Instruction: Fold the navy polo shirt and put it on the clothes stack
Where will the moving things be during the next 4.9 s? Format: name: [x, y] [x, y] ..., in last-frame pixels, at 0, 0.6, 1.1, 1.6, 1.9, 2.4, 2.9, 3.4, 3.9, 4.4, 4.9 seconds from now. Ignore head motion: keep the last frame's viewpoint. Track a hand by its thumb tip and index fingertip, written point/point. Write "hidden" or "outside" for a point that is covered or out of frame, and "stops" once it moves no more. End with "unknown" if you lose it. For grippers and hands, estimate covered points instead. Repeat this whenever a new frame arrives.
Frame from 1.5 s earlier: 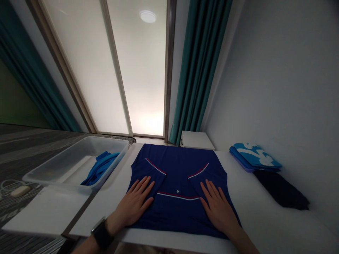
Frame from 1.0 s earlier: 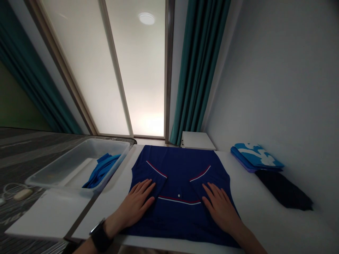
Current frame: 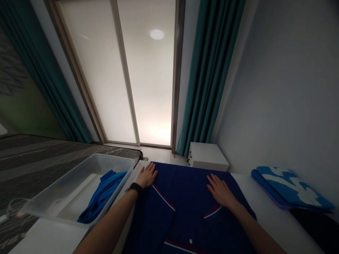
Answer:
navy polo shirt: [190, 210] [190, 210] [190, 210] [190, 210] [190, 210] [204, 198] [202, 198] [202, 198] [202, 199] [201, 206] [198, 216]
left hand: [156, 171]/[156, 165] [151, 168]/[152, 162] [149, 164]/[149, 162] [149, 165]/[149, 165] [148, 165]/[149, 166] [153, 159]/[151, 159] [151, 165]/[153, 164] [149, 171]/[150, 171] [150, 173]/[151, 173] [149, 171]/[150, 173] [152, 175]/[153, 173]
right hand: [209, 185]/[208, 176] [210, 186]/[211, 177] [210, 187]/[211, 178] [163, 176]/[158, 169] [155, 171]/[152, 167] [159, 171]/[156, 169] [163, 167]/[160, 164] [161, 173]/[159, 174] [170, 169]/[167, 167] [173, 167]/[172, 169] [180, 182]/[174, 178]

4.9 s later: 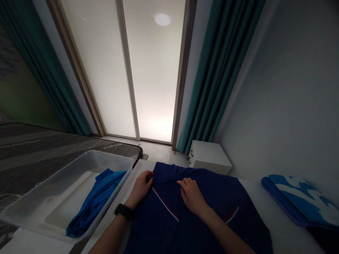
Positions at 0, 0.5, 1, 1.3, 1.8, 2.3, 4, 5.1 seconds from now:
navy polo shirt: [199, 220] [207, 209] [201, 207] [203, 208] [201, 217] [201, 220] [194, 215] [204, 216]
left hand: [153, 178]/[154, 175] [154, 177]/[154, 177] [155, 177]/[153, 177] [155, 177]/[154, 177] [147, 175]/[146, 175] [142, 171]/[141, 171] unknown
right hand: [184, 188]/[177, 183] [231, 188]/[226, 184] [239, 182]/[240, 183] [242, 179]/[241, 181] [258, 204]/[255, 197] [261, 200]/[258, 193] [268, 203]/[265, 207] [253, 205]/[254, 203]

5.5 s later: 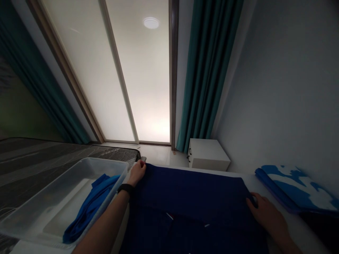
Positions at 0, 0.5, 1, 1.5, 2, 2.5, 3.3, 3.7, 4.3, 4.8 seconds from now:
navy polo shirt: [193, 212] [189, 214] [189, 208] [191, 200] [191, 212] [191, 214] [192, 196] [192, 198] [192, 208] [189, 211]
left hand: [144, 165]/[145, 165] [148, 171]/[150, 170] [147, 168]/[148, 165] [140, 143]/[141, 144] [144, 162]/[141, 164] [141, 168]/[140, 168] [146, 142]/[145, 141] [146, 141]/[146, 140] [138, 165]/[139, 164] [145, 171]/[144, 171]
right hand: [248, 197]/[250, 195] [244, 185]/[246, 184] [239, 172]/[238, 170] [249, 157]/[255, 157] [249, 177]/[251, 176] [258, 185]/[260, 188] [240, 154]/[239, 150] [241, 155]/[240, 151] [248, 181]/[243, 177] [242, 188]/[238, 187]

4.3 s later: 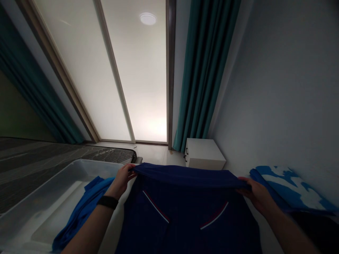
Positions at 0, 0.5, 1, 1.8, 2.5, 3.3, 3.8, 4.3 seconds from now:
navy polo shirt: [188, 210] [185, 213] [186, 213] [187, 204] [186, 217] [185, 220] stops
left hand: [133, 167]/[134, 166] [140, 174]/[140, 173] [139, 147]/[138, 146] [141, 147]/[141, 146] [134, 182]/[135, 180] [131, 183]/[131, 180] stops
right hand: [243, 182]/[238, 178] [237, 189]/[233, 188] [241, 161]/[240, 157] [230, 157]/[231, 152] [247, 199]/[244, 195] [251, 201]/[247, 195] [251, 205]/[252, 205] [252, 212]/[254, 214]

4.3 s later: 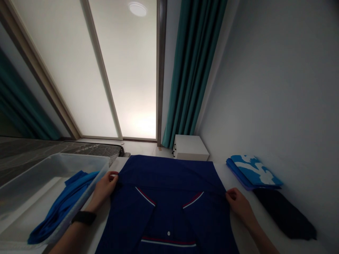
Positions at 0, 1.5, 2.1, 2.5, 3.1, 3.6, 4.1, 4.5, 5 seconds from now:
navy polo shirt: [169, 205] [177, 190] [176, 189] [179, 183] [177, 182] [175, 189] [178, 194] [177, 200] [174, 196]
left hand: [118, 175]/[117, 174] [118, 180]/[121, 179] [120, 184]/[121, 182] [118, 184]/[120, 183] [116, 184]/[118, 184] [117, 184]/[118, 184] [117, 184]/[118, 185] [118, 179]/[121, 177] [149, 167]/[151, 159]
right hand: [226, 192]/[227, 194] [132, 180]/[130, 182] [132, 163]/[131, 164] [132, 160]/[135, 155] [129, 158]/[129, 156] [141, 187]/[134, 179] [160, 187]/[150, 185] [164, 181]/[158, 178] [188, 168]/[189, 162]

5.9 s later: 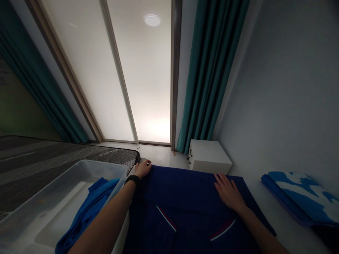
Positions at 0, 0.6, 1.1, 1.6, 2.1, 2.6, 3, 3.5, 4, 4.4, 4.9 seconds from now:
navy polo shirt: [194, 212] [194, 209] [189, 210] [188, 209] [189, 209] [193, 211] [195, 225] [194, 252] outside [196, 253] [196, 250]
left hand: [150, 164]/[151, 164] [147, 163]/[149, 162] [147, 163]/[147, 164] [148, 163]/[147, 164] [148, 162]/[147, 164] [145, 161]/[145, 161] [136, 172]/[136, 171] [128, 194]/[129, 192] [112, 243]/[116, 244] [124, 220]/[124, 208] [134, 195]/[133, 195]
right hand: [216, 184]/[215, 175] [216, 185]/[216, 176] [224, 188]/[223, 179] [237, 181]/[236, 175] [240, 173]/[239, 173] [246, 172]/[245, 172] [266, 193]/[263, 191] [291, 227]/[284, 220] outside [287, 252]/[284, 245] [269, 218]/[266, 221]

